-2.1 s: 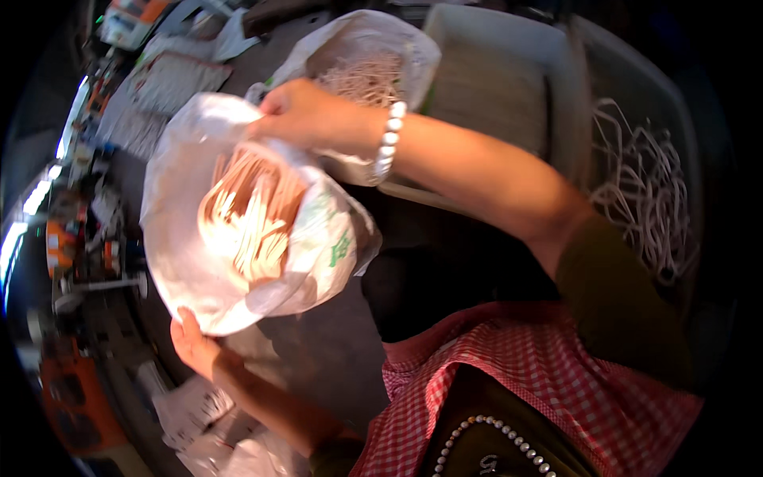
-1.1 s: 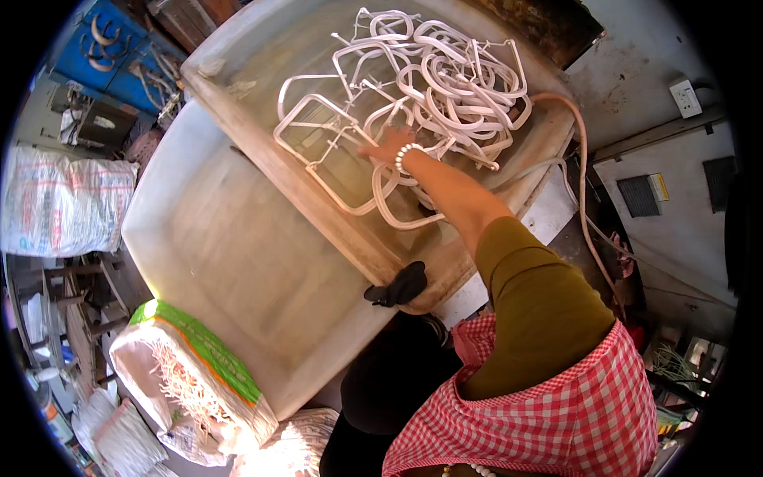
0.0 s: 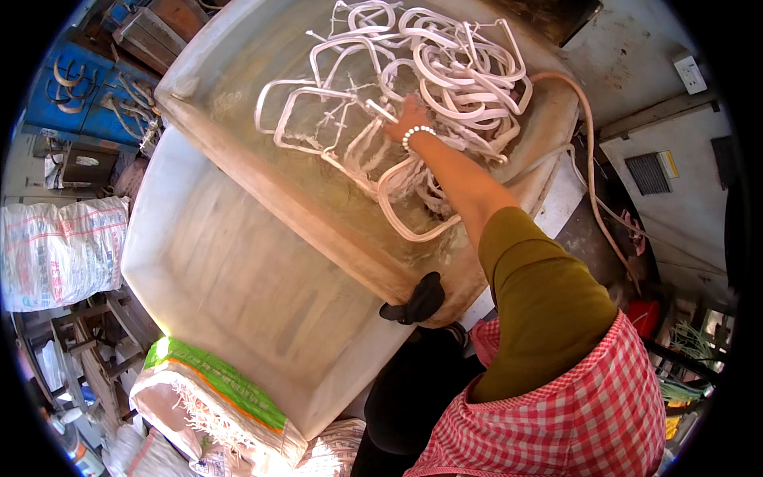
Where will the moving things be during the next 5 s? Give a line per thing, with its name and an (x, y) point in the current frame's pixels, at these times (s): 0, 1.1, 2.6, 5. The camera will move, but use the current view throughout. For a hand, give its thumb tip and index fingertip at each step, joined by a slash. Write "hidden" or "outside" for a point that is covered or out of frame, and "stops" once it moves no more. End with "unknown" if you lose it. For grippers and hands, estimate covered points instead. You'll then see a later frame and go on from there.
tangled bunch of pink plastic handles: (451, 81) (390, 82) (328, 121) (285, 281)
left hand: outside outside outside (337, 471)/(332, 469)
right hand: (382, 127)/(413, 97) (379, 81)/(387, 77) (346, 90)/(342, 95) (264, 406)/(221, 363)

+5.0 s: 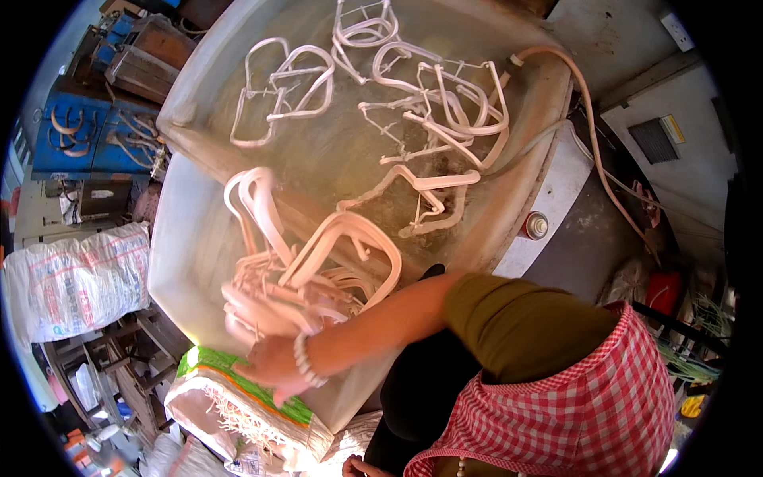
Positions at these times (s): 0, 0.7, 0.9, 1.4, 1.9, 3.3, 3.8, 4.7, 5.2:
tangled bunch of pink plastic handles: (298, 284) (299, 306) stops
pink U-shaped plastic handle: hidden hidden (338, 175) (404, 195) (404, 195) (404, 195) (412, 200) (316, 266) (219, 289)
pink U-shaped plastic handle: hidden hidden hidden hidden (362, 327) (362, 327) (359, 327) (287, 371) (302, 393)
left hand: (356, 460)/(352, 459) (356, 461)/(353, 461) (359, 461)/(355, 461) (352, 454)/(349, 454) (353, 457)/(352, 456) (358, 463)/(357, 462) (356, 463)/(352, 462) (236, 408)/(248, 405) (261, 447)/(270, 443)
right hand: (284, 401)/(243, 363) (311, 218)/(319, 204) (288, 253)/(265, 239) (295, 371)/(261, 357) (306, 114)/(303, 106) (351, 154)/(354, 112) (385, 198)/(362, 186) (326, 336)/(313, 320) (222, 365)/(221, 356)

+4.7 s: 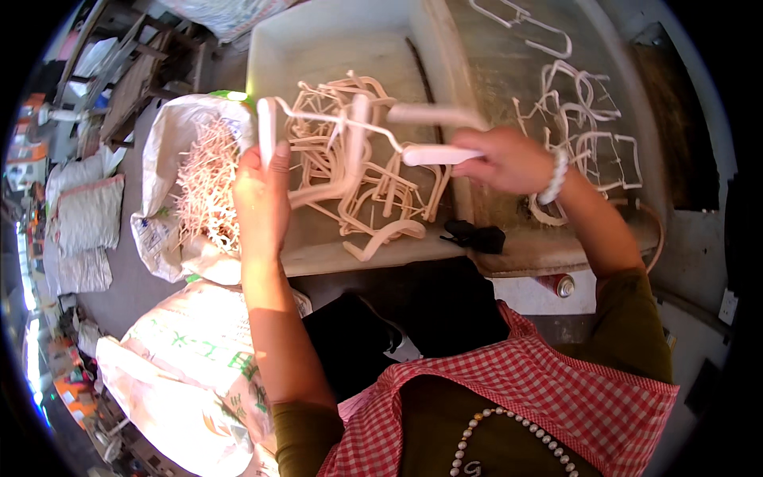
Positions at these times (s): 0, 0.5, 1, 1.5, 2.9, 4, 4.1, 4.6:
pink U-shaped plastic handle: (447, 141) (389, 67) (296, 175) (306, 195) (303, 190) (260, 234) (294, 182) (299, 186)
pink U-shaped plastic handle: (334, 179) (327, 207) (257, 210) (260, 218) (259, 222) (217, 271) (256, 207) (252, 216)
small trimming knife: hidden hidden hidden hidden hidden (378, 272) (317, 328) hidden
left hand: (288, 145)/(290, 159) (241, 211)/(251, 216) (263, 219)/(267, 208) (272, 222)/(267, 208) (270, 242)/(269, 228) (283, 218)/(269, 211) (268, 218)/(263, 211) (267, 227)/(265, 216)
right hand: (458, 175)/(456, 157) (360, 95)/(358, 92) (266, 209)/(252, 200) (261, 181)/(246, 202) (286, 167)/(276, 163) (340, 181)/(336, 198) (290, 251)/(291, 263) (190, 199)/(203, 178)

